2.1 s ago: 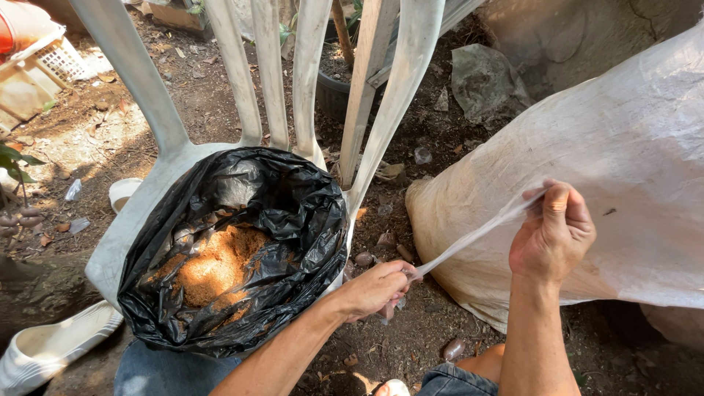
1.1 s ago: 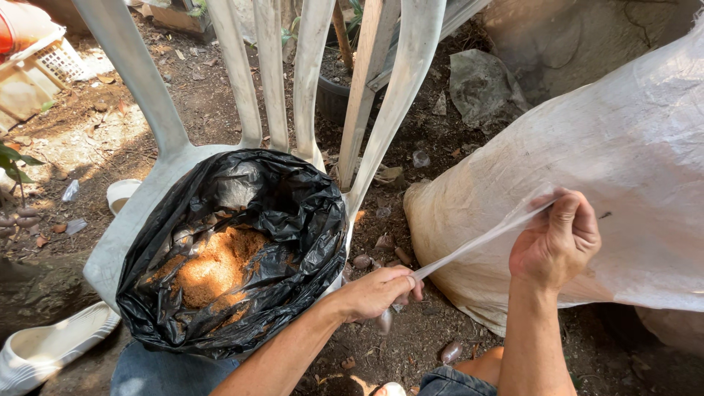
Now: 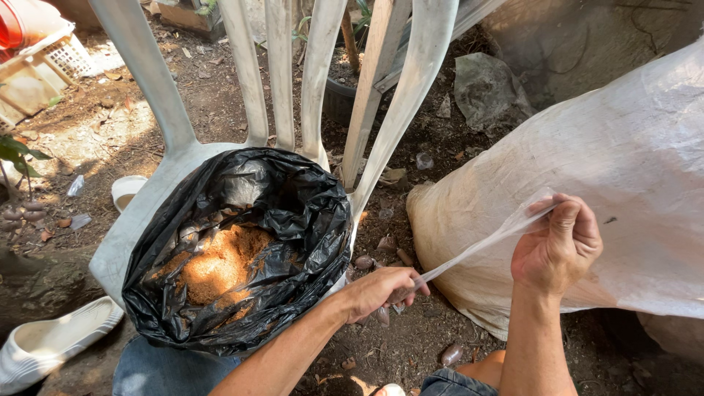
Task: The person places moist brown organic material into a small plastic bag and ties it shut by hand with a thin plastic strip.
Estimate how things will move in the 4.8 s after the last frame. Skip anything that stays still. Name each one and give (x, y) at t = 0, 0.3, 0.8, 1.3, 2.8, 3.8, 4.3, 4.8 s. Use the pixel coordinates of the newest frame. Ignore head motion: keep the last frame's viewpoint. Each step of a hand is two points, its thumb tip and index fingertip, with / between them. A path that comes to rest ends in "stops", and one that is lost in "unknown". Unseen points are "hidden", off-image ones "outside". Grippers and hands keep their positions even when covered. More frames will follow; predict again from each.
left hand: (409, 286)/(421, 297) (411, 290)/(415, 298) (408, 280)/(407, 290) (400, 288)/(413, 286) (413, 293)/(414, 271) (415, 286)/(412, 257) (409, 268)/(418, 269) (413, 285)/(403, 266)
right hand: (567, 208)/(559, 202) (563, 212)/(555, 202) (411, 264)/(390, 246) (417, 298)/(408, 272) (418, 269)/(422, 274) (420, 264)/(423, 276) (419, 266)/(423, 276) (412, 271)/(414, 281)

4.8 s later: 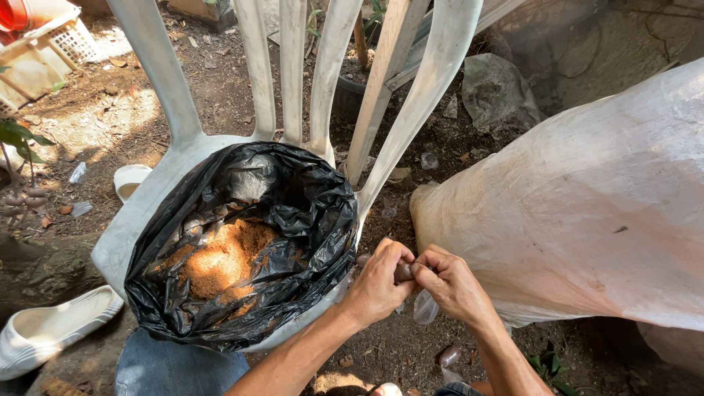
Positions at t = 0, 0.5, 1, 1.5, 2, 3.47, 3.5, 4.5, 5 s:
small clear plastic bag with brown filling: (407, 276) (413, 275) (411, 270) (391, 285) (404, 271) (394, 277) (394, 279) (404, 260) (396, 278)
left hand: (418, 282)/(408, 262) (416, 270)/(415, 259) (415, 267)/(417, 261) (404, 253)/(412, 255) (416, 267)/(421, 271) (412, 265)/(412, 271) (412, 264)/(413, 271) (412, 259)/(407, 252) (408, 251)/(412, 257)
right hand: (417, 268)/(418, 278) (424, 258)/(425, 273) (423, 256)/(422, 273) (418, 251)/(409, 248) (422, 254)/(420, 275) (417, 273)/(409, 261) (418, 273)/(410, 263) (418, 262)/(424, 253) (420, 251)/(425, 245)

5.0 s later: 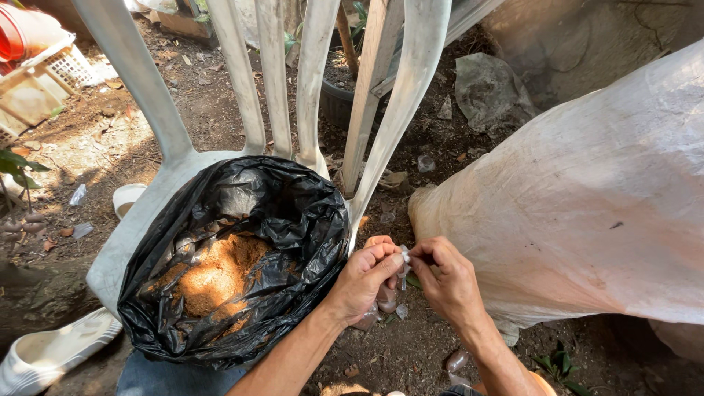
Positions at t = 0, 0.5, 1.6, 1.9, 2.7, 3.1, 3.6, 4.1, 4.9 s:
small clear plastic bag with brown filling: (389, 286) (394, 272) (393, 267) (391, 266) (393, 271) (391, 291) (392, 293) (394, 290) (401, 293)
left hand: (399, 258)/(404, 263) (398, 261)/(392, 258) (396, 264)/(392, 259) (394, 262)/(391, 256) (404, 272)/(402, 258) (403, 273)/(401, 271) (407, 267)/(402, 273) (411, 263)/(414, 266) (419, 270)/(425, 281)
right hand: (411, 258)/(416, 251) (411, 260)/(407, 263) (430, 255)/(431, 245) (426, 266)/(422, 249) (410, 267)/(406, 260) (414, 269)/(419, 267) (418, 251)/(423, 249) (418, 239)/(425, 236) (446, 211)/(457, 211)

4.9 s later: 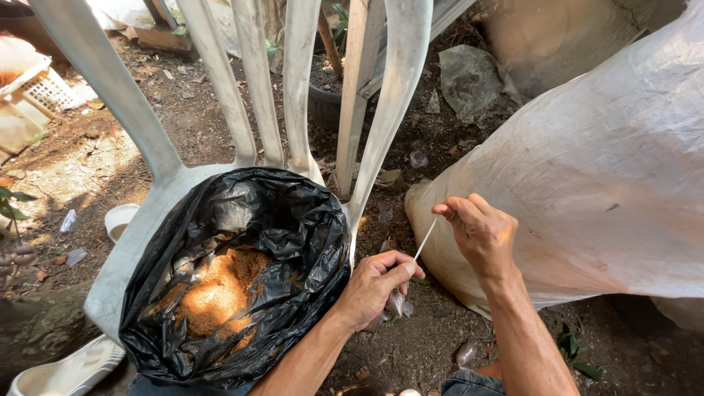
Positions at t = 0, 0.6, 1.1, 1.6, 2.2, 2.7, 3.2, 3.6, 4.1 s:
small clear plastic bag with brown filling: (397, 291) (395, 285) (390, 282) (390, 285) (394, 265) (388, 284) (387, 265) (388, 266) (388, 270)
left hand: (413, 267)/(421, 278) (400, 257)/(407, 245) (397, 254)/(406, 266) (401, 261)/(403, 271) (403, 263)/(400, 261) (388, 252)/(396, 253) (391, 255)/(385, 252) (387, 258)/(380, 252) (395, 270)/(396, 251)
right hand: (436, 206)/(446, 204) (413, 252)/(415, 269) (415, 257)/(405, 248) (407, 272)/(408, 270) (409, 263)/(415, 250) (404, 255)/(401, 244) (410, 250)/(405, 255) (406, 253)/(402, 258) (410, 252)/(411, 251)

